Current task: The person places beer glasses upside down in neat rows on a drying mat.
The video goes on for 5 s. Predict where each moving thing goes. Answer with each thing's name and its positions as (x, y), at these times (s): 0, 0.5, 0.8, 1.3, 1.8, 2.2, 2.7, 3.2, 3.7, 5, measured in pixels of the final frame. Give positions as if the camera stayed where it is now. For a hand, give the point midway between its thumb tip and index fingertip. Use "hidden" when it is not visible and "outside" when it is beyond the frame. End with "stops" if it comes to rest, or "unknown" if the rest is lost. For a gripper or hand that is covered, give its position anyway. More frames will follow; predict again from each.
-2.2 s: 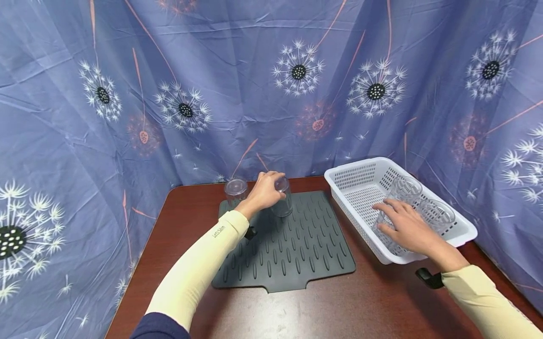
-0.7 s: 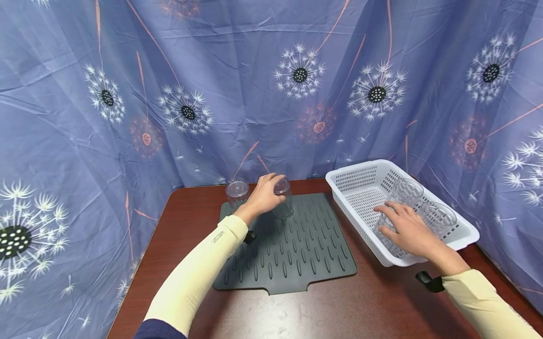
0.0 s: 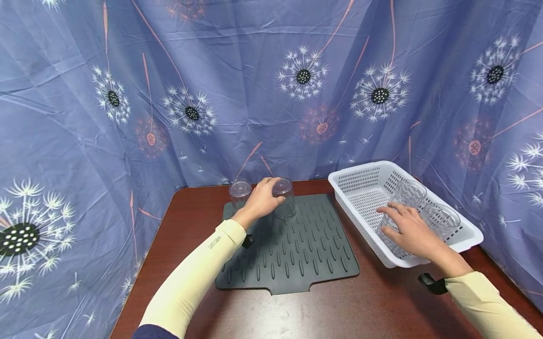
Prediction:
clear beer glass with handle: (395, 234) (395, 234) (395, 234) (395, 234) (394, 235) (394, 234) (392, 224) (392, 210) (387, 203) (342, 215)
left hand: (288, 188) (293, 186) (293, 185) (293, 186) (292, 186) (292, 187) (289, 190) (285, 199) (287, 210) (296, 223)
right hand: (385, 220) (385, 220) (385, 220) (385, 220) (387, 220) (389, 219) (395, 209) (405, 193) (408, 185) (362, 200)

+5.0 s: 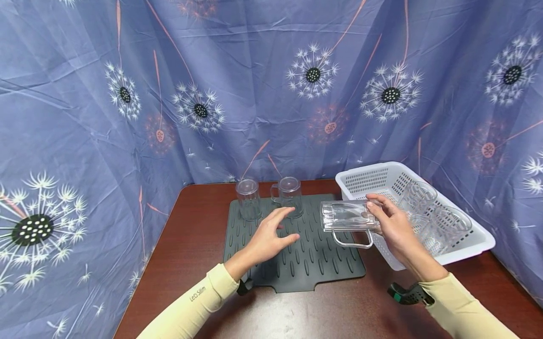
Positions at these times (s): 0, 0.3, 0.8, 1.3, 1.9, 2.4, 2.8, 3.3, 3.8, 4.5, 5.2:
clear beer glass with handle: (350, 216) (342, 219) (326, 227) (317, 231) (312, 233) (311, 232) (309, 232) (304, 234) (301, 231) (302, 226) (302, 223)
left hand: (303, 222) (305, 223) (305, 226) (305, 228) (303, 229) (304, 227) (301, 225) (301, 227) (300, 224) (306, 215) (311, 211)
right hand: (370, 201) (361, 204) (346, 210) (338, 214) (333, 216) (337, 216) (351, 213) (376, 207) (398, 203) (427, 205) (440, 207)

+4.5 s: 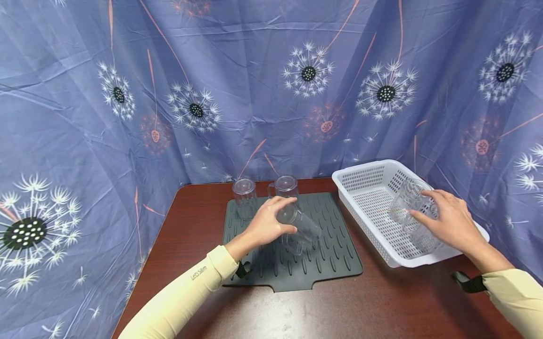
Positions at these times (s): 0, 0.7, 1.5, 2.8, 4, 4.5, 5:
clear beer glass with handle: (299, 225) (299, 222) (309, 213) (323, 195) stops
left hand: (303, 214) (308, 210) (318, 202) (334, 184) stops
right hand: (423, 202) (435, 205) (433, 208) stops

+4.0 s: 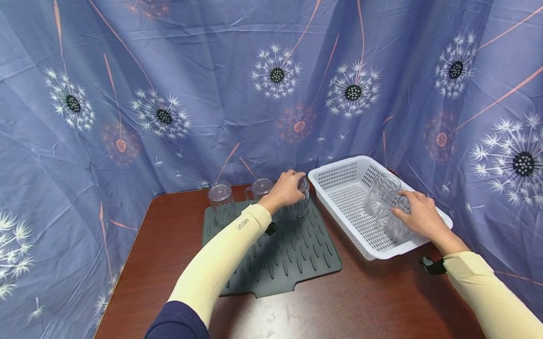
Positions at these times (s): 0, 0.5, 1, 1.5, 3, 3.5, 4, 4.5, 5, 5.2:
clear beer glass with handle: (401, 220) (401, 220) (401, 220) (401, 220) (401, 222) (401, 222) (400, 223) (395, 224) (393, 224) (391, 222)
left hand: (310, 185) (312, 185) (312, 185) (308, 185) (287, 217) (275, 230) (270, 245) (265, 253) (265, 261) (264, 264)

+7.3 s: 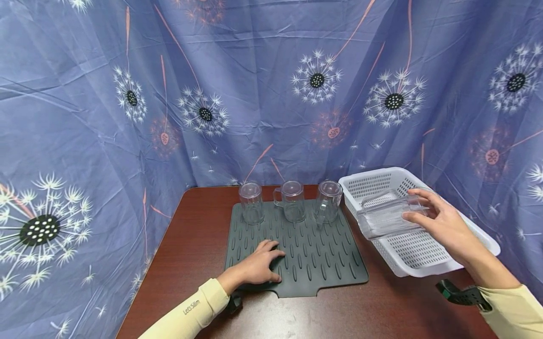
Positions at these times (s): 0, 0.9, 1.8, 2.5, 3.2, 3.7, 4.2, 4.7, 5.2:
clear beer glass with handle: (389, 218) (361, 221) (340, 229) (327, 235) (317, 242) (310, 242) (305, 243) (301, 243) (300, 242)
left hand: (288, 268) (288, 268) (288, 268) (288, 268) (289, 258) (285, 245) (290, 246) (292, 242) (289, 240)
right hand: (410, 202) (382, 205) (360, 214) (347, 219) (335, 226) (329, 228) (326, 229) (322, 230) (320, 230)

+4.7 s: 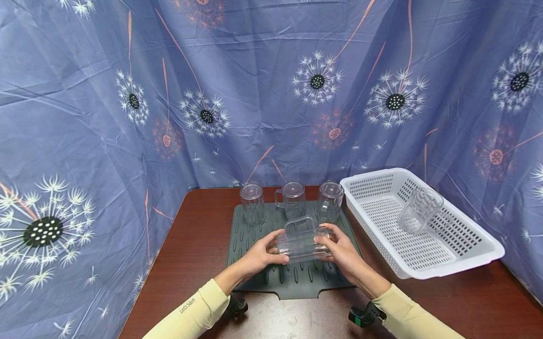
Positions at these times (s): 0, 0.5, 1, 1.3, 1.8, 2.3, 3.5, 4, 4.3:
clear beer glass with handle: (302, 244) (301, 243) (297, 243) (294, 244) (289, 240) (282, 237) (260, 237) (251, 238) (247, 240)
left hand: (293, 243) (290, 241) (287, 239) (284, 239) (278, 234) (272, 230) (258, 227) (253, 226) (253, 228)
right hand: (322, 232) (320, 232) (318, 232) (316, 234) (315, 233) (318, 235) (325, 235) (330, 231) (336, 225)

